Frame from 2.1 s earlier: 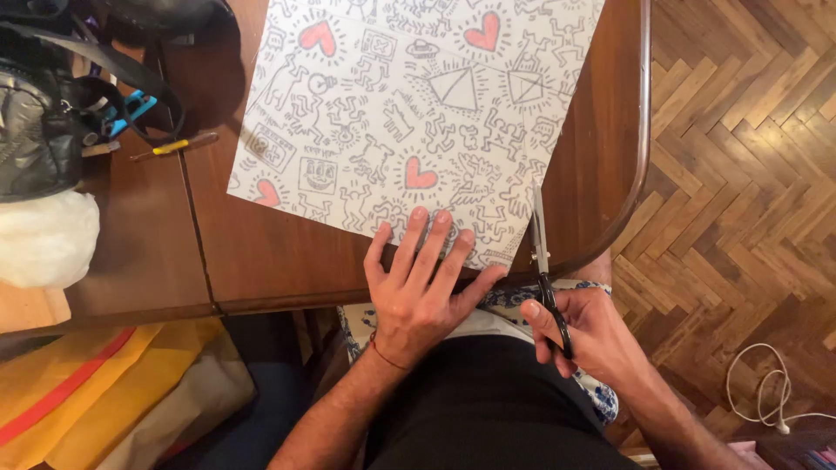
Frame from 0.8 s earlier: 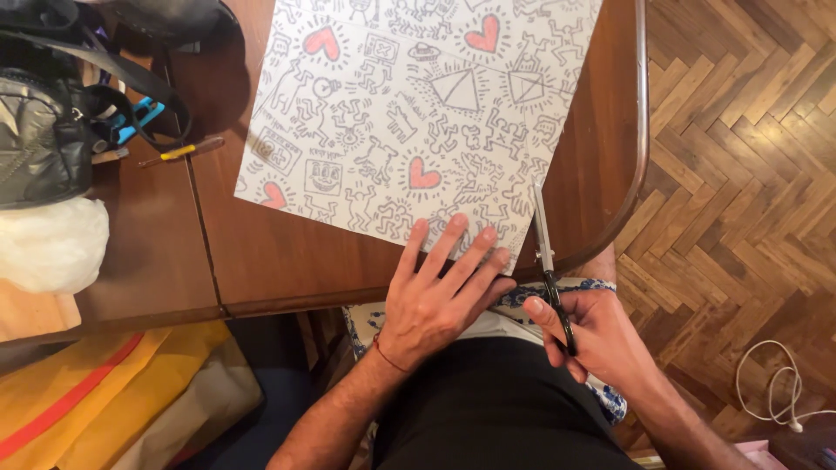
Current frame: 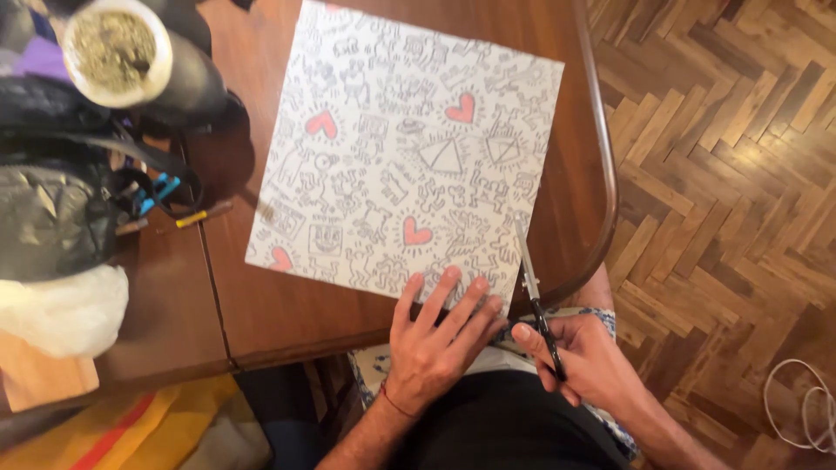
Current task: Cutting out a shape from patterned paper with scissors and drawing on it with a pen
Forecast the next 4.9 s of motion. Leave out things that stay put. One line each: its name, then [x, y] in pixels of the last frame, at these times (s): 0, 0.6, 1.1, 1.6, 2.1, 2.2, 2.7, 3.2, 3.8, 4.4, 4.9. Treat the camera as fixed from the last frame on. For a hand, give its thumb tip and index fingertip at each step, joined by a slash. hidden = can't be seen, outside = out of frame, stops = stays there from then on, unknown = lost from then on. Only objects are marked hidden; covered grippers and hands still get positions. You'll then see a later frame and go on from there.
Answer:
patterned paper with red hearts: [408, 151] [411, 154] [408, 156] [408, 160] [408, 166] stops
black-handled scissors: [534, 298] [532, 289] [529, 289] [525, 285] [525, 282] [522, 282] [524, 280] [525, 271] [523, 261] [522, 253] [522, 247]
left hand: [507, 317]/[497, 301] [505, 317]/[499, 303] [504, 317]/[498, 309] [509, 322]/[495, 310] [490, 293]/[438, 214] [489, 295]/[439, 218] [490, 296]/[440, 218] [493, 296]/[441, 218] stops
right hand: [512, 328]/[551, 377] [514, 322]/[549, 371] [509, 319]/[546, 371] [507, 317]/[538, 367] [504, 309]/[542, 364] [502, 308]/[540, 365] [505, 307]/[541, 362] [504, 298]/[545, 354] [499, 285]/[538, 348] [498, 277]/[536, 332] [499, 270]/[533, 324]

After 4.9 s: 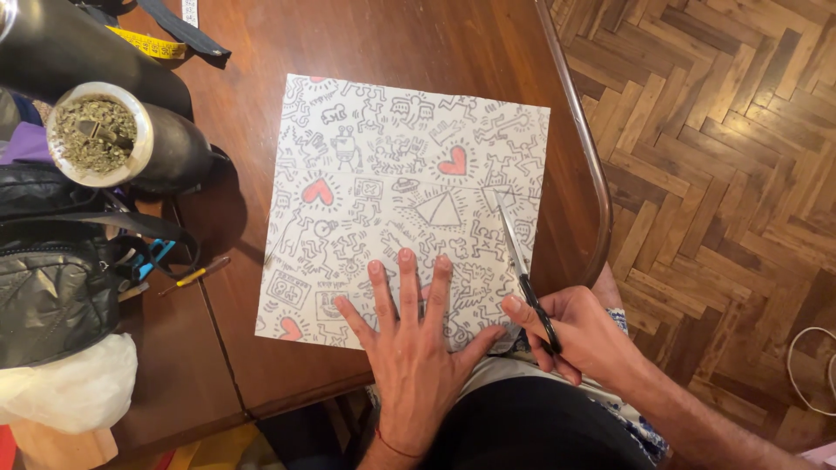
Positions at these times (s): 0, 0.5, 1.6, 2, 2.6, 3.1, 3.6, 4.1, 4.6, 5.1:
patterned paper with red hearts: [404, 208] [403, 208] [442, 203] [433, 211] stops
black-handled scissors: [522, 274] [521, 272] [540, 303] [541, 311] [544, 317] [540, 316] [538, 310] [537, 305] [535, 307] [530, 301]
left hand: [502, 327]/[443, 258] [501, 327]/[443, 258] [419, 322]/[437, 244] [417, 330]/[434, 255] [417, 336]/[432, 258] [437, 309]/[408, 194] [451, 306]/[408, 182] [454, 311]/[412, 186] stops
right hand: [502, 300]/[541, 352] [495, 303]/[546, 357] [532, 338]/[570, 378] [530, 349]/[575, 395] [530, 353]/[579, 398] [525, 350]/[577, 399] [525, 343]/[573, 387] [523, 340]/[572, 386] [521, 343]/[570, 387] [513, 334]/[565, 382]

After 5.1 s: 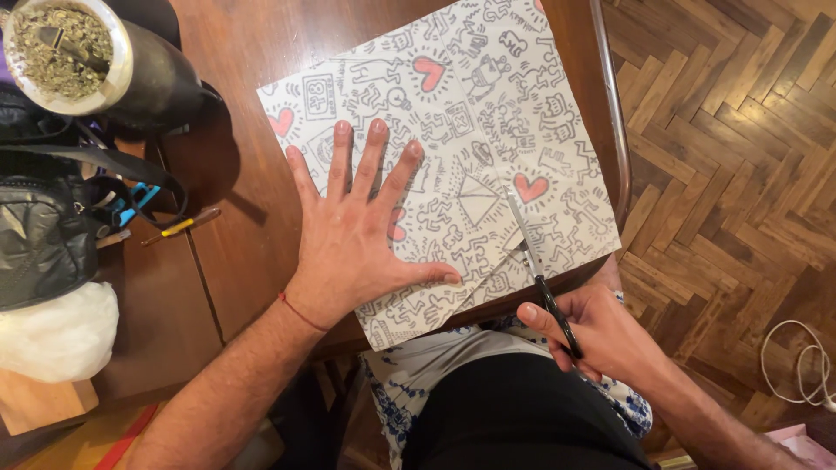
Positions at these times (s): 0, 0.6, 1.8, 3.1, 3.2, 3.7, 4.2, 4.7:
patterned paper with red hearts: [441, 171] [442, 171] [443, 175] [448, 185] [448, 185] [450, 190] [452, 192] [452, 197]
black-handled scissors: [537, 273] [535, 265] [536, 258] [531, 247] [531, 247] [527, 241] [523, 236] [520, 228]
left hand: [458, 282]/[417, 141] [458, 285]/[417, 143] [460, 288]/[419, 145] [466, 302]/[425, 158] [465, 304]/[424, 159] [467, 308]/[427, 164] [467, 312]/[429, 169] [469, 317]/[431, 173]
right hand: [517, 307]/[569, 358] [513, 301]/[562, 353] [518, 293]/[570, 342] [504, 280]/[560, 334] [503, 279]/[557, 330] [498, 273]/[557, 331] [494, 268]/[551, 325] [495, 257]/[545, 312]

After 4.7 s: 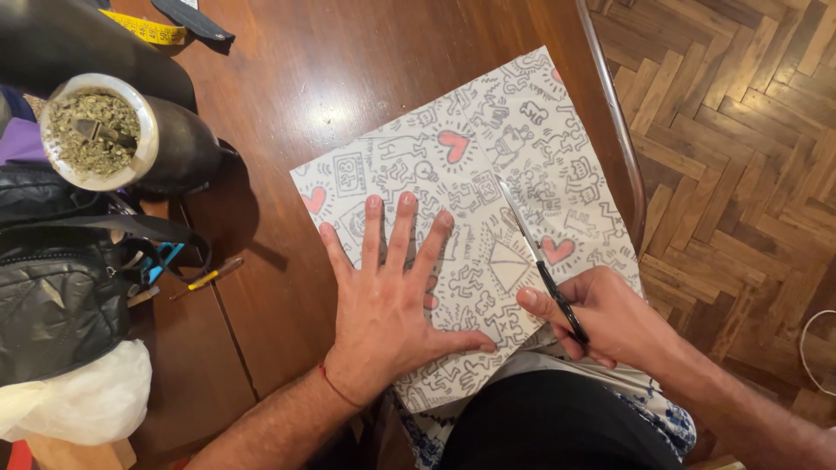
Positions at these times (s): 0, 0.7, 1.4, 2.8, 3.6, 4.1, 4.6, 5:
black-handled scissors: [539, 261] [539, 254] [533, 245] [531, 235] [527, 236] [532, 238] [545, 251] [636, 159]
left hand: [495, 353]/[448, 214] [499, 357]/[451, 218] [504, 365]/[454, 222] [505, 366]/[457, 227] [493, 318]/[444, 223] [494, 318]/[446, 223] [496, 321]/[445, 223] [489, 328]/[441, 230]
right hand: [516, 291]/[571, 345] [513, 286]/[574, 345] [512, 275]/[574, 329] [510, 265]/[573, 315] [511, 263]/[574, 320] [519, 267]/[577, 321] [538, 282]/[604, 337] [613, 217]/[619, 263]

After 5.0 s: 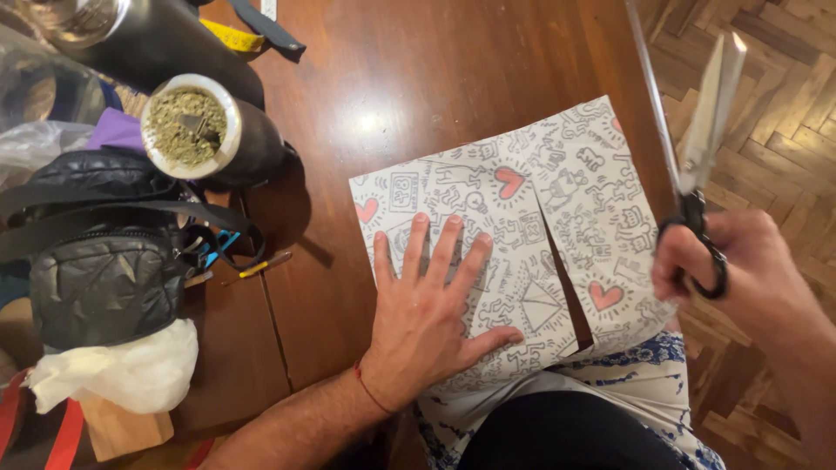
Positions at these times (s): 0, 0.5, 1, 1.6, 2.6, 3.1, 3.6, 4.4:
patterned paper with red hearts: [513, 245] [516, 246] [519, 245] [516, 244] [476, 258] [510, 251] [506, 245] [493, 234]
black-handled scissors: [692, 189] [589, 274] [594, 276] [579, 259] [620, 288] [670, 336] [632, 335] [631, 327]
left hand: [522, 340]/[486, 239] [531, 337]/[489, 231] [533, 338]/[492, 233] [533, 340]/[489, 235] [498, 309]/[452, 238] [497, 313]/[540, 231] [579, 267]/[585, 192] [577, 263]/[571, 168]
right hand: [660, 245]/[662, 291] [576, 309]/[636, 372] [582, 307]/[646, 366] [571, 286]/[616, 342] [621, 327]/[676, 386] [683, 377]/[686, 425] [629, 367]/[662, 420] [647, 362]/[674, 416]

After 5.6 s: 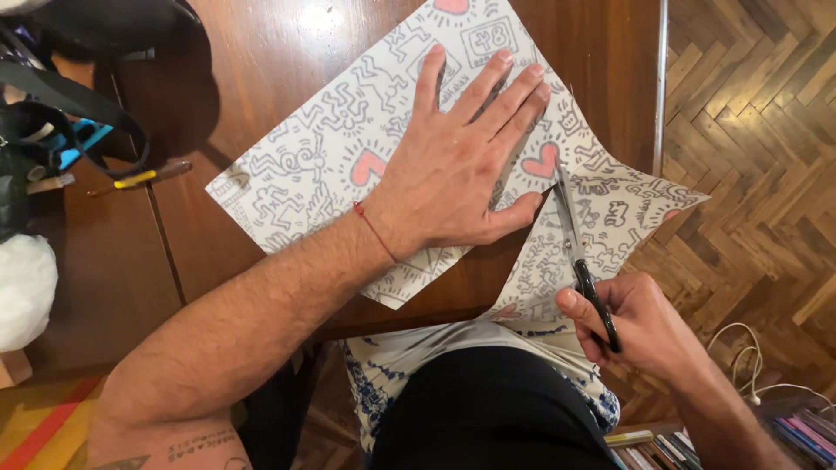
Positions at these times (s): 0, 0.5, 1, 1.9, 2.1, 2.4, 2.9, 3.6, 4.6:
black-handled scissors: [579, 262] [579, 259] [583, 261] [575, 244] [574, 241] [576, 239] [574, 231] [570, 215] [563, 192]
left hand: [541, 197]/[544, 85] [545, 195]/[548, 86] [537, 170]/[540, 74] [535, 173]/[529, 75] stops
right hand: [555, 293]/[592, 353] [549, 291]/[593, 360] [555, 295]/[608, 361] [544, 272]/[587, 335] [544, 268]/[592, 343] [547, 267]/[596, 337] [541, 260]/[585, 328] [539, 241]/[575, 307] [534, 222]/[568, 283]

